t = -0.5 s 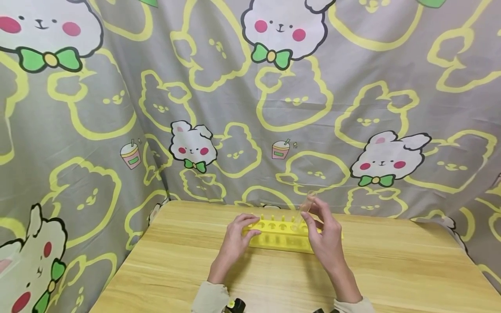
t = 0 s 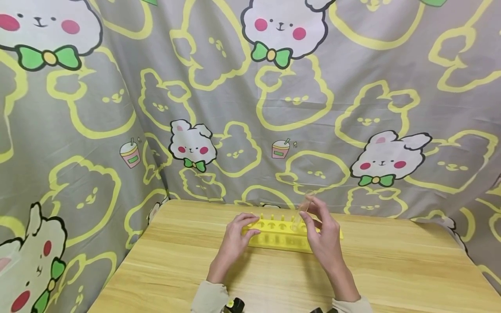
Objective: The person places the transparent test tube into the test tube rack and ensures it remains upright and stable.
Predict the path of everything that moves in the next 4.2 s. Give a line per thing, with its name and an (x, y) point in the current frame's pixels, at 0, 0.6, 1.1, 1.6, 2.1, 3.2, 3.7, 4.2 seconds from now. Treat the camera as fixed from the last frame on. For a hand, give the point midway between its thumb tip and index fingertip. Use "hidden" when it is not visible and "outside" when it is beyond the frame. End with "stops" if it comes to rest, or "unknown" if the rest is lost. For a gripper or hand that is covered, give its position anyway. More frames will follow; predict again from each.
right hand: (304, 206) (299, 206) (299, 208) (297, 210) (295, 213) stops

